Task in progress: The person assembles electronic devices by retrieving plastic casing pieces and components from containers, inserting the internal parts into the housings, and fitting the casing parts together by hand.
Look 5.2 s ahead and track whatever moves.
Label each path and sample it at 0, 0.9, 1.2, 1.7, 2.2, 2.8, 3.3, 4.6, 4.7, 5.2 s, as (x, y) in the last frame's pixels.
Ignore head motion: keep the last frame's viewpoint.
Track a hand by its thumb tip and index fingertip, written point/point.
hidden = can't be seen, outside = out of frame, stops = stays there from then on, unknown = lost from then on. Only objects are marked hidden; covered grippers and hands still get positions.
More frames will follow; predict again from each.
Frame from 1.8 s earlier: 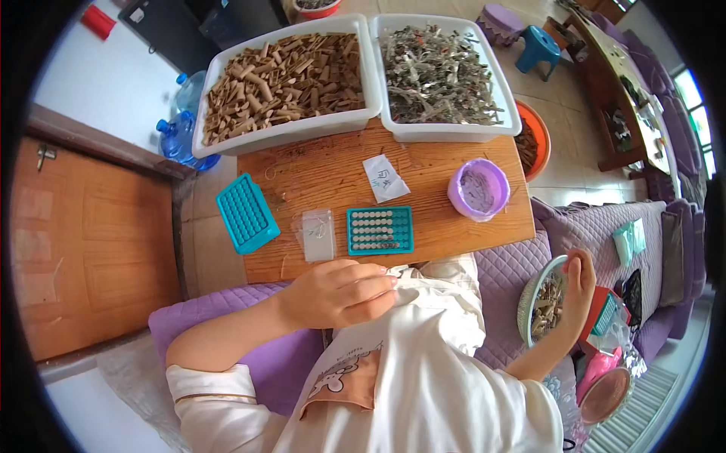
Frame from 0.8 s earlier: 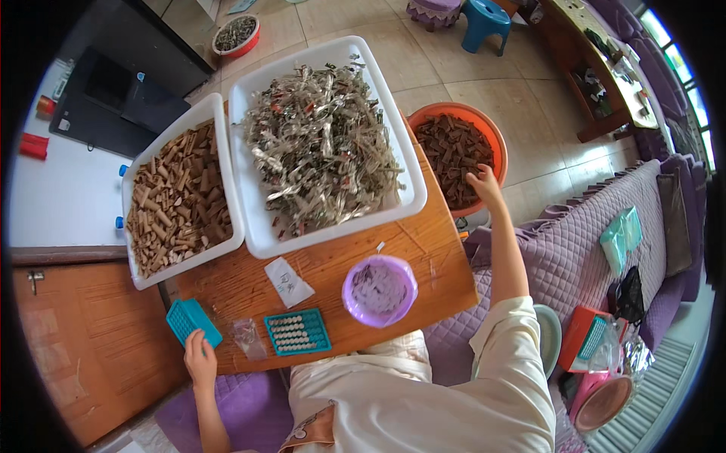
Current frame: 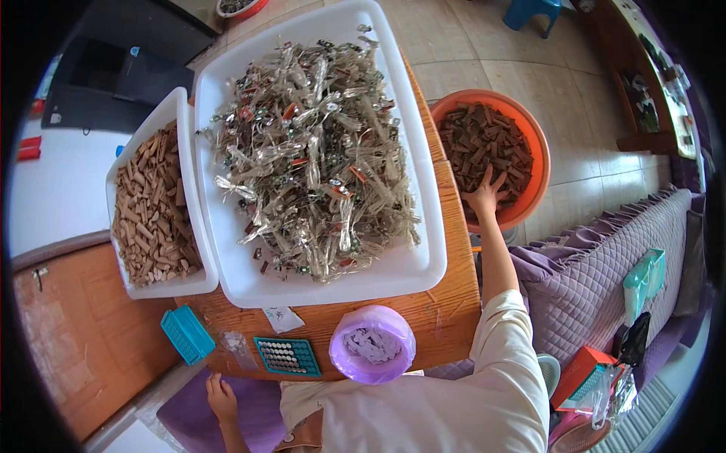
handful of brown casing pieces: hidden (487, 182) (489, 180) (513, 172) (571, 187) (306, 320) (297, 306) (301, 313) stops
left hand: (223, 384)/(218, 375) (231, 386)/(231, 382) (234, 382)/(234, 378) (238, 375)/(240, 371) (240, 366)/(240, 362) (240, 361)/(239, 356) (240, 360)/(240, 355) (230, 364)/(221, 360) stops
right hand: (464, 194)/(492, 167) (472, 194)/(486, 177) (482, 192)/(486, 177) (512, 175)/(514, 167) (577, 176)/(592, 154) (294, 315)/(312, 301) (308, 299)/(342, 270) (514, 161)/(523, 148) (510, 159)/(524, 146) (496, 170)/(514, 157)

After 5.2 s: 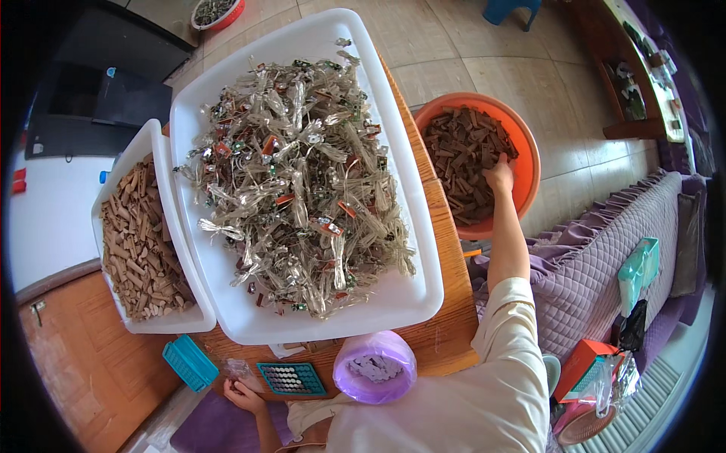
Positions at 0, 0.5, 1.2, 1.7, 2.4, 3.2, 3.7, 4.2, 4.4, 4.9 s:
handful of brown casing pieces: (495, 165) (506, 167) (588, 154) (299, 345) (326, 316) stops
brown casing base half: hidden hidden hidden hidden hidden hidden (136, 293) outside outside outside
LED wire bundle with circuit board: hidden hidden hidden hidden hidden hidden hidden (228, 428) (258, 445) outside
left hand: (235, 383)/(227, 380) (237, 381)/(230, 378) (243, 375)/(235, 373) (242, 373)/(235, 371) (193, 360)/(181, 359) (196, 251)/(191, 238) (142, 301)/(146, 289) (223, 447)/(239, 451) outside/(231, 448) outside
right hand: (485, 173)/(503, 158) (500, 170)/(508, 157) (593, 179)/(576, 136) (297, 356)/(288, 339) (328, 356)/(324, 329) (350, 309)/(348, 299) (282, 250)/(306, 234) (227, 443)/(205, 408) (250, 441)/(237, 425) outside

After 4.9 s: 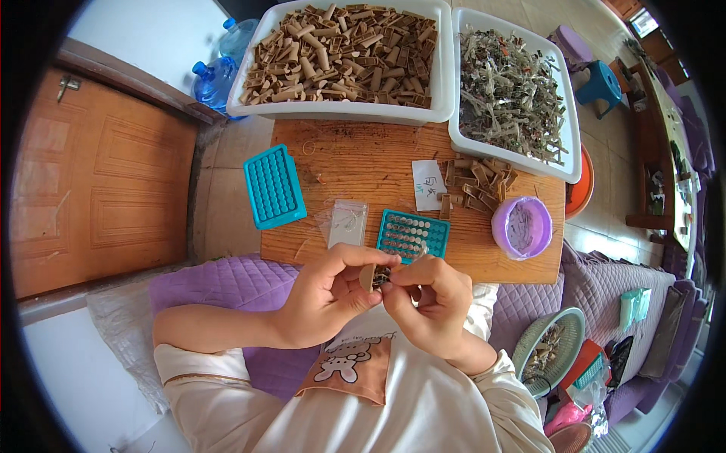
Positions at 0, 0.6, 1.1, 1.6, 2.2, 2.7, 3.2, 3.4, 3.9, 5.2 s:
brown casing base half: (374, 277) (372, 279) (357, 239) (362, 239) (351, 241) (351, 228) (370, 248) (376, 259) (374, 249) (372, 268)
LED wire bundle with circuit board: (413, 256) (404, 263) (364, 245) (366, 245) (366, 275) (352, 222) (345, 214) hidden hidden hidden
left hand: (379, 297)/(385, 256) (378, 306)/(380, 258) (357, 254)/(372, 210) (364, 252)/(375, 216) (344, 254)/(357, 213) (330, 213)/(360, 199) (374, 264)/(378, 233) (381, 275)/(385, 249) (373, 254)/(381, 233) (374, 271)/(390, 264)
right hand: (390, 282)/(399, 279) (387, 295)/(395, 287) (372, 273)/(369, 250) (374, 272)/(371, 233) (379, 264)/(398, 222) (360, 258)/(368, 207) (362, 254)/(363, 227) (363, 257)/(366, 238) (426, 259)/(432, 243) (450, 231)/(451, 221)

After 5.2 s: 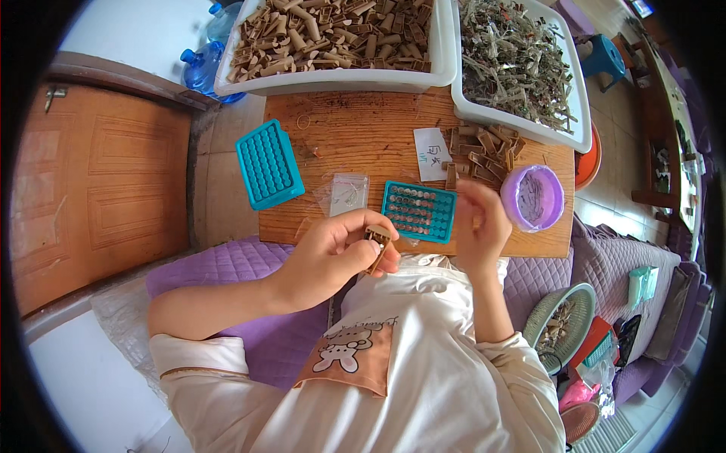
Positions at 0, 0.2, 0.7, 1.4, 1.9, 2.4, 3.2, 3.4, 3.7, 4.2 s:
brown casing base half: (377, 245) (384, 246) (388, 239) (393, 247) (387, 244) (386, 249) (390, 244) (392, 247) (397, 260) (400, 263)
silver button battery: hidden hidden hidden hidden hidden hidden (437, 216) (414, 251) (404, 270) (408, 271)
left hand: (379, 247)/(397, 239) (382, 257)/(400, 250) (383, 252)/(402, 234) (396, 265)/(403, 237) (392, 264)/(400, 239) (385, 261)/(401, 254) (389, 256)/(403, 243) (390, 261)/(404, 241) (387, 278)/(404, 253) (387, 279)/(405, 255)
right hand: (461, 202)/(462, 191) (448, 195)/(446, 183) (446, 201)/(448, 192) (395, 259)/(420, 256) (395, 257)/(406, 254) (439, 209)/(439, 198) (443, 221)/(451, 203) (418, 248)/(429, 242) (391, 276)/(419, 284) (394, 274)/(424, 287)

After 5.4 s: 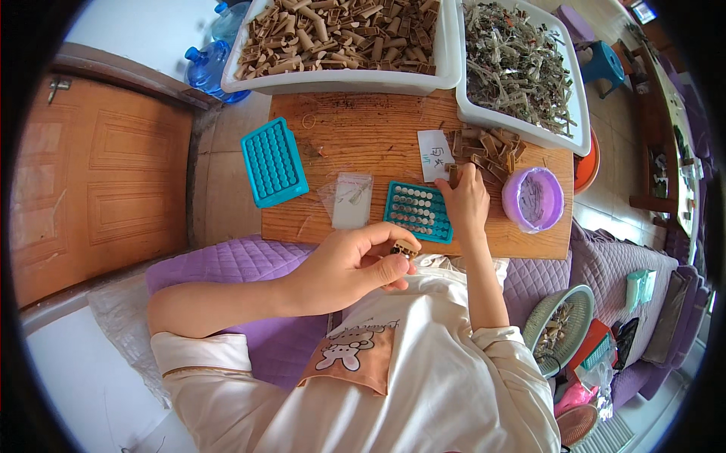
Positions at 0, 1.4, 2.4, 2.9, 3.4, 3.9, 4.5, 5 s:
brown casing base half: (404, 250) (385, 200) (385, 214) (380, 223) (396, 261) (400, 236) (389, 221) (389, 223)
LED wire bundle with circuit board: hidden (357, 159) (371, 146) (381, 140) (390, 198) (397, 220) (405, 244) (394, 249)
brown casing cover half: (454, 176) (413, 210) (393, 226) (382, 240) (396, 274) (408, 242) (402, 222) (400, 223)
left hand: (406, 261)/(415, 252) (381, 217)/(389, 172) (395, 258)/(397, 187) (402, 266)/(404, 204) (412, 301)/(411, 252) (400, 243)/(425, 232) (379, 204)/(405, 202) (379, 199)/(405, 202)
right hand: (444, 181)/(463, 176) (405, 235)/(413, 203) (371, 236)/(396, 222) (368, 234)/(394, 224) (341, 280)/(344, 256) (392, 273)/(373, 268) (534, 201)/(536, 196) (535, 199)/(537, 196)

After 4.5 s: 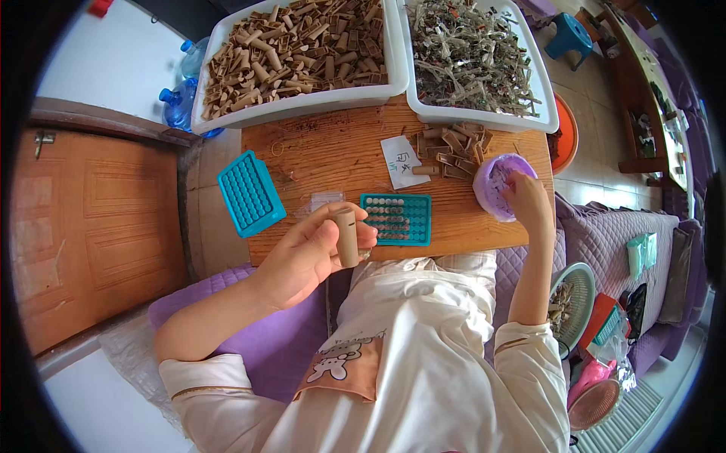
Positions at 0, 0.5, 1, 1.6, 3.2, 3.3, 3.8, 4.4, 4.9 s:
brown casing base half: (345, 237) (347, 238) (347, 230) (349, 249) (347, 243) (348, 239) (355, 257) (348, 297) (523, 229)
LED wire bundle with circuit board: (363, 256) (355, 262) (348, 268) (359, 280) hidden hidden hidden hidden hidden
brown casing cover half: (352, 237) (353, 238) (353, 230) (355, 250) (353, 244) (354, 240) (361, 265) (354, 301) (527, 231)
small clear plastic tab: hidden hidden (469, 177) (366, 236) (356, 216) (363, 228) (365, 243) (356, 296) hidden
left hand: (329, 224)/(360, 216) (332, 218)/(363, 215) (330, 208)/(365, 215) (336, 224)/(370, 230) (342, 225)/(366, 234) (345, 232)/(365, 231) (360, 280)/(339, 240) (366, 306)/(308, 293) (347, 268)/(317, 231)
right hand: (510, 189)/(512, 183) (511, 187)/(512, 184) (473, 179)/(471, 174) (379, 235)/(370, 211) (369, 236)/(367, 221) (366, 237)/(369, 218) (353, 272)/(359, 236) (355, 298)/(346, 268) (516, 250)/(520, 218)

